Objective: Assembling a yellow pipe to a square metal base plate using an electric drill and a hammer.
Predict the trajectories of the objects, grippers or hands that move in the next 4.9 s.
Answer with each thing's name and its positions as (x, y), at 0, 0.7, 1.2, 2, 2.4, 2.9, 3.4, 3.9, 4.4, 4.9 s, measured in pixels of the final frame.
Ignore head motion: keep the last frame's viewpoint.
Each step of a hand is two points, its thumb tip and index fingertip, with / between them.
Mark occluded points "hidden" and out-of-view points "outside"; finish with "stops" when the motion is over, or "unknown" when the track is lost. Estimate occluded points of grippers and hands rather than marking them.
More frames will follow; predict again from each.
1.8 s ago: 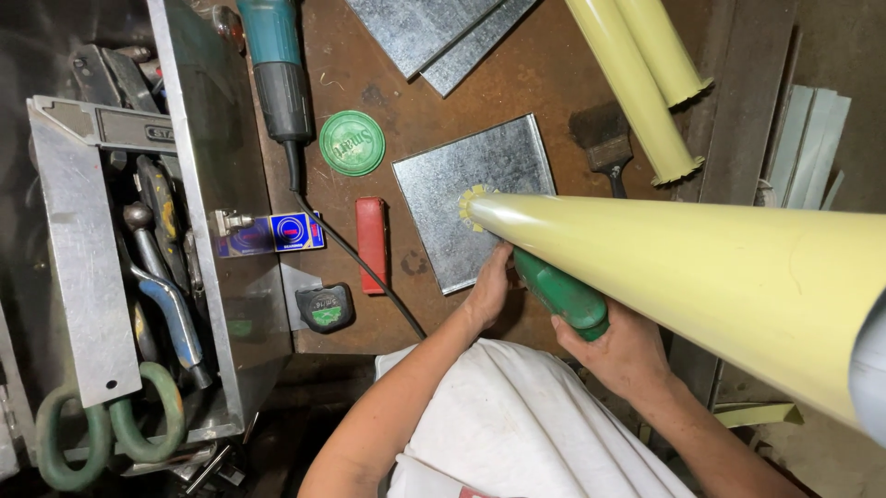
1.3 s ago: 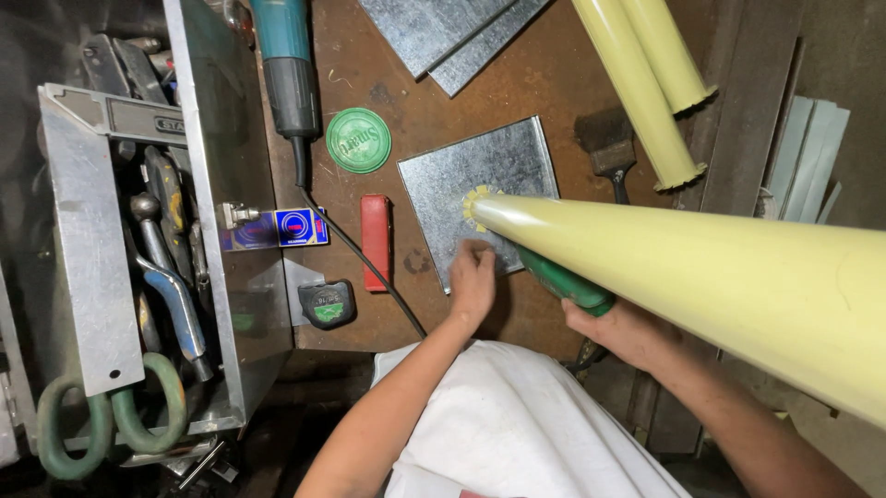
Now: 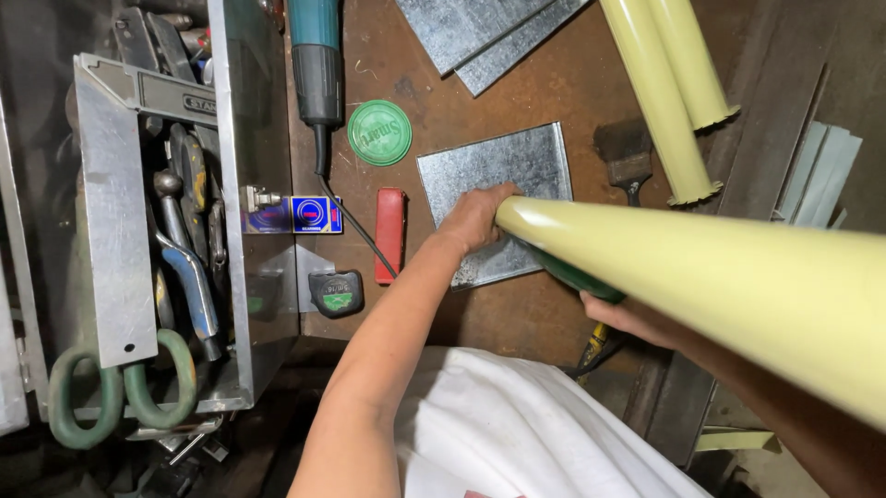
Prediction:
yellow pipe with square metal base plate: (595, 245) (602, 254) (599, 252) (596, 125) (637, 130) (640, 174) (632, 174) (633, 208) (615, 234) (591, 248)
green electric drill: (574, 275) (573, 283) (593, 293) (631, 291) (606, 295) (591, 288) (584, 286) (588, 288) (587, 285) (586, 300)
left hand: (503, 226)/(519, 198) (499, 228)/(516, 200) (504, 224)/(517, 197) (545, 202)/(546, 145) (582, 200)/(578, 117) (567, 220)/(550, 165) (556, 232)/(553, 179) (573, 251)/(554, 190) (546, 256)/(560, 186) (544, 245)/(578, 260)
right hand: (587, 297)/(591, 268) (584, 304)/(582, 288) (619, 322)/(619, 285) (634, 332)/(660, 278) (609, 331)/(630, 277) (592, 324)/(612, 272) (584, 320)/(607, 270) (582, 315)/(605, 269) (583, 309)/(609, 251) (585, 342)/(607, 289)

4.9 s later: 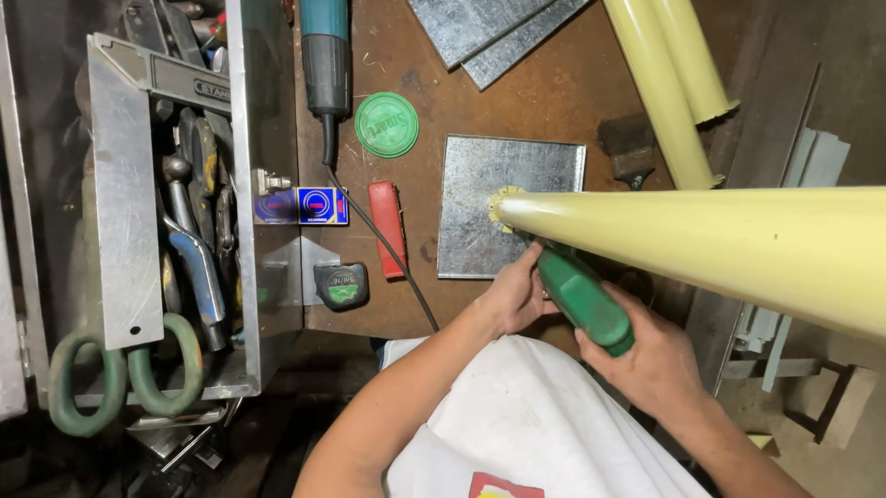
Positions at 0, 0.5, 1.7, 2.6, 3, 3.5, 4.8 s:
green electric drill: (581, 296) (583, 297) (588, 292) (592, 293) (598, 298) (588, 292) (577, 268)
left hand: (539, 242)/(573, 257) (534, 247)/(556, 247) (535, 249)/(560, 250) (562, 248)/(587, 259) (559, 255)/(583, 262) (537, 243)/(563, 247) (573, 283)/(511, 206)
right hand: (581, 337)/(603, 285) (584, 336)/(606, 289) (590, 330)/(603, 305) (592, 307)/(598, 276) (601, 314)/(606, 289) (589, 325)/(598, 281) (589, 296)/(589, 237)

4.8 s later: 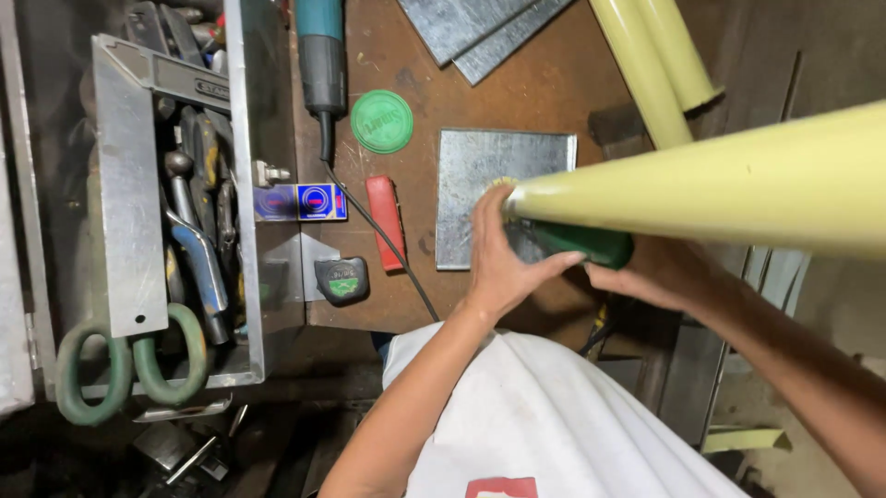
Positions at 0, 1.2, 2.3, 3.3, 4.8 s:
yellow pipe with square metal base plate: (602, 194) (535, 138) (620, 168) (609, 166) (607, 203)
green electric drill: (574, 242) (565, 220) (606, 240) (601, 227) hidden
left hand: (572, 257)/(507, 186) (594, 230)/(524, 171) (538, 222)/(549, 168) (521, 215)/(532, 175) (513, 211)/(520, 176)
right hand: (588, 268)/(585, 210) (566, 258)/(586, 231) (607, 269)/(621, 226) (598, 240)/(622, 194) (594, 247)/(601, 216)

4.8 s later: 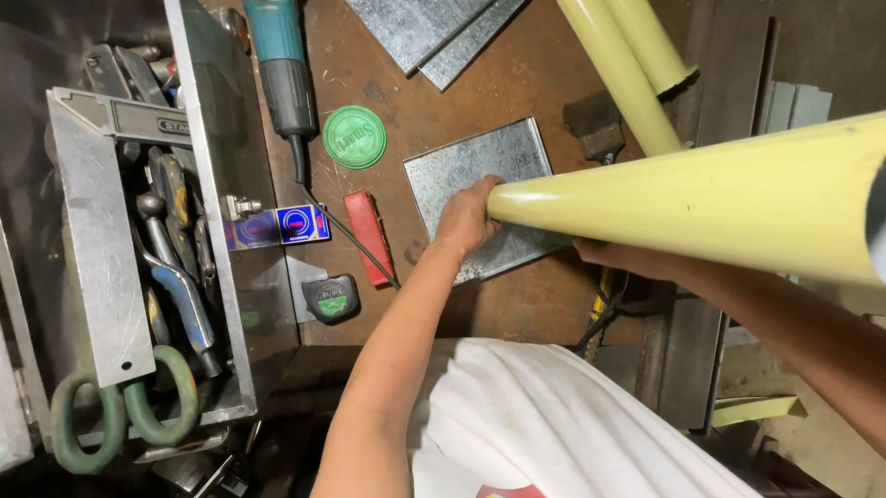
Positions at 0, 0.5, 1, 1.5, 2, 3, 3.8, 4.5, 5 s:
yellow pipe with square metal base plate: (588, 205) (584, 212) (586, 217) (562, 185) (344, 132) (415, 175) (583, 231) (648, 267) (600, 321)
green electric drill: hidden hidden hidden (637, 246) (606, 198) (603, 171) stops
yellow-handled hammer: (601, 297) (601, 297) (601, 297) (601, 297) (601, 297) (626, 250) hidden hidden hidden
left hand: (498, 220)/(501, 185) (499, 221)/(501, 188) (497, 222)/(499, 189) (491, 213)/(488, 182) (447, 214)/(426, 195) (486, 254)/(448, 236) (634, 305)/(611, 290) (707, 299)/(694, 295) (669, 285)/(650, 278)
right hand: (578, 250)/(583, 219) (571, 249)/(566, 230) (582, 249)/(574, 224) (653, 251)/(656, 212) (635, 184)/(590, 184) (587, 256)/(595, 240) (679, 281)/(669, 282) (669, 172)/(668, 164) (662, 167)/(658, 160)

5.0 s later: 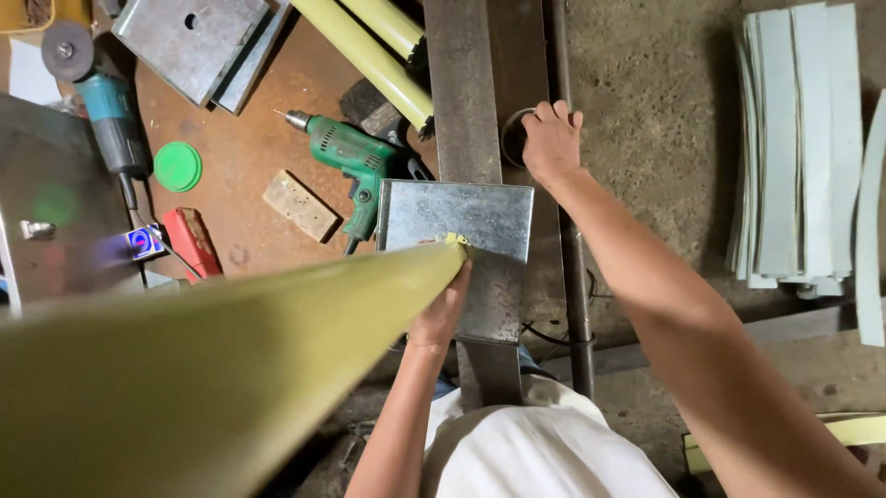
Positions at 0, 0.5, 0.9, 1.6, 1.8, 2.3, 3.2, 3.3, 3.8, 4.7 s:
yellow pipe with square metal base plate: (374, 297) (371, 295) (374, 299) (367, 289) (368, 266) (323, 282) (337, 273) (340, 272) (381, 253) (411, 229)
small metal rivet: hidden (524, 136) (534, 128) (533, 126) (506, 153) (421, 239) (420, 240) (421, 240) hidden hidden
left hand: (468, 257)/(444, 252) (467, 261)/(454, 259) (467, 266)/(451, 263) (466, 263)/(444, 246) (434, 263)/(409, 244) (347, 285)/(375, 258) (378, 273)/(408, 253) (380, 272)/(408, 253) (462, 263)/(439, 244) (507, 244)/(498, 238)
right hand: (531, 134)/(525, 127) (536, 131)/(531, 131) (547, 116)/(542, 116) (539, 129)/(537, 123) (536, 180)/(530, 173) (430, 248)/(426, 242) (429, 243)/(429, 242) (431, 243)/(431, 238) (558, 203)/(512, 205) (562, 206)/(529, 204)

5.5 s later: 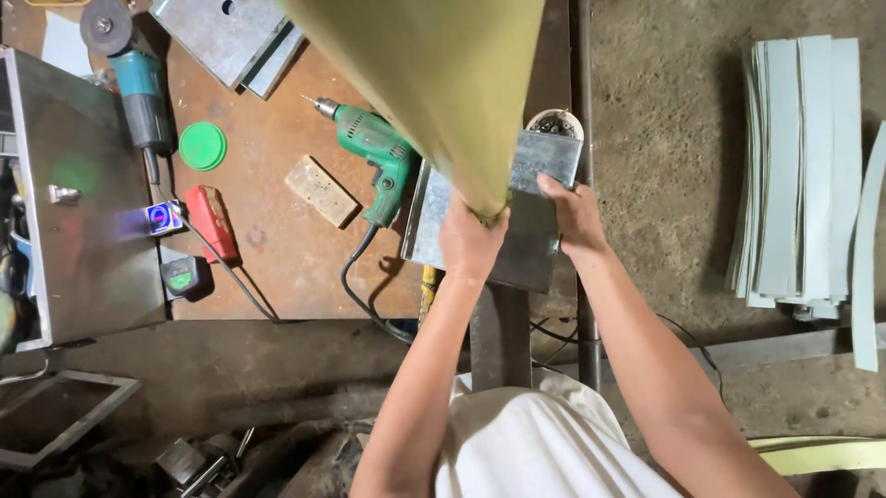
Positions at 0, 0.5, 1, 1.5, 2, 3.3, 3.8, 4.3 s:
yellow pipe with square metal base plate: (464, 145) (463, 141) (502, 144) (487, 152) (455, 153) (415, 219) (415, 234) (413, 229)
yellow-handled hammer: (428, 288) (414, 275) (399, 287) (410, 317) (515, 252) (552, 268) stops
left hand: (507, 209)/(474, 187) (421, 272)/(412, 263) (400, 304)/(406, 326) (408, 348)/(401, 352) (503, 286)/(488, 282) (491, 222)/(478, 208) stops
right hand: (543, 180)/(537, 175) (518, 195)/(532, 153) (468, 227)/(492, 183) (477, 222)/(502, 179) (525, 282)/(508, 249) (581, 165)/(575, 160) (550, 140)/(549, 130) (552, 119)/(550, 115)

